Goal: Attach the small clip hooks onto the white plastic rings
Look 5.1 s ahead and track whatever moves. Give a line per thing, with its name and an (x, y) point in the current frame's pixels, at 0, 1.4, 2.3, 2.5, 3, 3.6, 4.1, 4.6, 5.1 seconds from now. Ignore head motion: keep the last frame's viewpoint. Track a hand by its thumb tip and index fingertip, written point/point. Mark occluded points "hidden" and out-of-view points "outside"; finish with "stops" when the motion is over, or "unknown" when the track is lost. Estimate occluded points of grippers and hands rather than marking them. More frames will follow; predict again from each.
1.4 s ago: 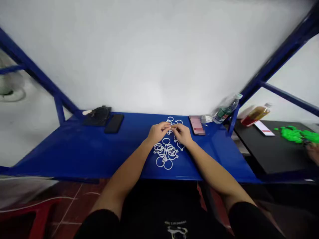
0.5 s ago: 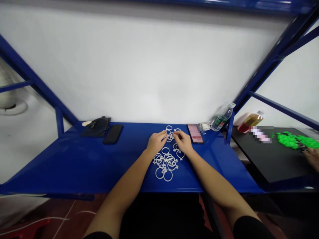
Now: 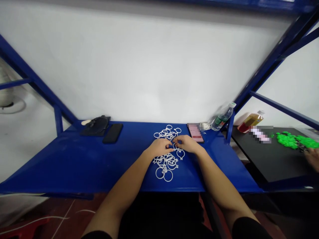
white plastic ring: (175, 145) (170, 138) (170, 138) (170, 138) (171, 136) hidden hidden hidden hidden
white plastic ring: (180, 153) (180, 153) (180, 153) (180, 153) (180, 153) (180, 153) (180, 153) (180, 153) (172, 144)
white plastic ring: hidden hidden hidden hidden hidden (178, 148) (178, 148) (178, 147) (173, 141)
left hand: (172, 150)/(172, 146) (168, 137)/(171, 135) (168, 137)/(170, 138) (169, 138)/(171, 139) (170, 138)/(171, 137) (172, 150)/(171, 147) (172, 149)/(172, 147) (171, 149)/(172, 147) (171, 143)/(173, 139)
right hand: (177, 145)/(173, 143) (173, 136)/(171, 133) (170, 141)/(167, 135) (171, 141)/(168, 136) (174, 137)/(171, 133) (179, 135)/(176, 134) (182, 139)/(178, 132) (178, 146)/(174, 146) (176, 139)/(175, 140)

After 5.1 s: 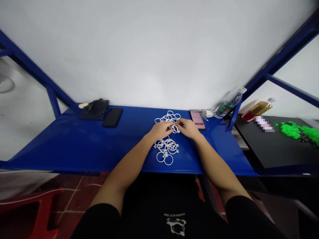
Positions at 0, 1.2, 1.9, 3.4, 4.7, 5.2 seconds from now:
white plastic ring: (175, 129) (166, 129) (165, 130) (163, 127) (171, 121) (172, 123)
left hand: (172, 130)/(175, 125) (171, 124)/(173, 119) (171, 124)/(172, 123) (165, 118)/(166, 116) (171, 124)/(173, 124) (169, 125)/(170, 126)
right hand: (178, 126)/(177, 127) (178, 124)/(177, 124) (174, 124)/(172, 123) (167, 132)/(167, 126) (173, 125)/(172, 128) (175, 122)/(174, 124)

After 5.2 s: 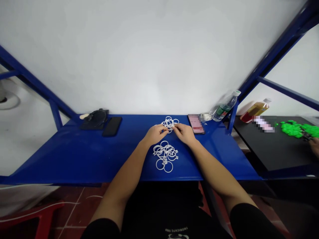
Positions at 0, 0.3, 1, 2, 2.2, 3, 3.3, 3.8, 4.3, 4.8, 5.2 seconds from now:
white plastic ring: hidden (165, 143) (167, 130) hidden hidden hidden hidden hidden hidden hidden hidden
white plastic ring: hidden hidden hidden hidden (168, 144) (169, 129) (169, 132) (177, 132) (177, 132) hidden hidden
white plastic ring: hidden hidden hidden hidden hidden (174, 146) (174, 146) (174, 146) (173, 143) (169, 130) (169, 131)
left hand: (167, 131)/(168, 132) (164, 142)/(167, 140) (166, 128)/(167, 126) (168, 141)/(171, 139) (168, 141)/(169, 143) (168, 129)/(169, 123) (169, 130)/(171, 128) (170, 134)/(173, 133) (168, 144)/(172, 143) (169, 131)/(169, 133) (170, 130)/(171, 128)
right hand: (173, 127)/(173, 129) (174, 126)/(176, 129) (170, 131)/(170, 132) (176, 124)/(177, 122) (174, 126)/(174, 126) (172, 130)/(170, 129) (171, 130)/(170, 131) (176, 124)/(176, 122) (176, 125)/(174, 125) (172, 128)/(171, 125) (171, 130)/(170, 129)

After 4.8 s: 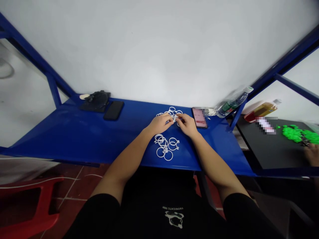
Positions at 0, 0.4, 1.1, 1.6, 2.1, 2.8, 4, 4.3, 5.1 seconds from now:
white plastic ring: hidden hidden hidden (163, 135) (169, 129) (170, 120) hidden hidden hidden
white plastic ring: hidden hidden hidden hidden (162, 136) (162, 136) (166, 134) (170, 123) (170, 121)
left hand: (173, 122)/(172, 123) (174, 121)/(174, 118) (171, 123)/(171, 119) (165, 137)/(164, 135) (171, 128)/(168, 130) (173, 120)/(173, 118) (168, 131)/(168, 132) (170, 121)/(170, 122) (174, 123)/(173, 121)
right hand: (176, 118)/(175, 116) (175, 121)/(173, 120) (178, 117)/(177, 116) (179, 116)/(178, 116) (177, 118)/(176, 119) (174, 121)/(174, 122) (177, 118)/(176, 118) (174, 121)/(173, 120) (174, 121)/(172, 122)

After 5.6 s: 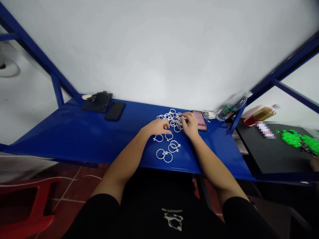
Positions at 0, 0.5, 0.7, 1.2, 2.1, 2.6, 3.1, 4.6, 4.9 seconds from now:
white plastic ring: (168, 135) (170, 122) (170, 122) (170, 121) (172, 122) hidden hidden hidden hidden
white plastic ring: (159, 137) (159, 137) (159, 137) (159, 137) (159, 137) (159, 137) (169, 120) hidden hidden
left hand: (170, 133)/(169, 129) (168, 119)/(167, 121) (168, 119)/(168, 121) (170, 120)/(171, 117) (173, 121)/(174, 122) (160, 136)/(164, 132) (165, 118)/(168, 116) (175, 142)/(174, 134) (172, 137)/(172, 138)
right hand: (181, 117)/(180, 115) (175, 123)/(172, 120) (173, 125)/(171, 120) (174, 123)/(171, 120) (176, 123)/(172, 121) (179, 119)/(178, 116) (172, 126)/(170, 120) (181, 117)/(178, 116) (179, 119)/(177, 118)

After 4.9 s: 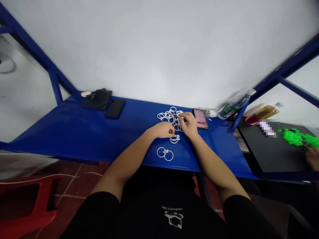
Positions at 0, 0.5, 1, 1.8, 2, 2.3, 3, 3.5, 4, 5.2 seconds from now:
white plastic ring: (174, 137) (173, 129) (171, 121) (172, 119) hidden hidden hidden hidden hidden hidden
white plastic ring: (173, 140) (172, 138) (172, 138) (172, 138) (172, 138) (172, 134) (173, 120) (174, 120) (175, 122) hidden
white plastic ring: (161, 152) (161, 152) (161, 152) (161, 152) (161, 152) (161, 152) (161, 152) (161, 152) (161, 152) (165, 143)
left hand: (173, 135)/(172, 136) (170, 128)/(174, 127) (174, 120)/(175, 119) (173, 119)/(174, 114) (176, 135)/(174, 129) (175, 139)/(175, 135) (172, 119)/(175, 117) (174, 118)/(176, 118) (174, 119)/(175, 120) (170, 120)/(171, 117)
right hand: (180, 117)/(178, 116) (178, 118)/(176, 117) (176, 120)/(175, 120) (182, 115)/(181, 114) (182, 116)/(181, 115) (180, 117)/(179, 117) (176, 121)/(174, 118) (176, 120)/(174, 118) (176, 120)/(175, 121) (162, 141)/(164, 138)

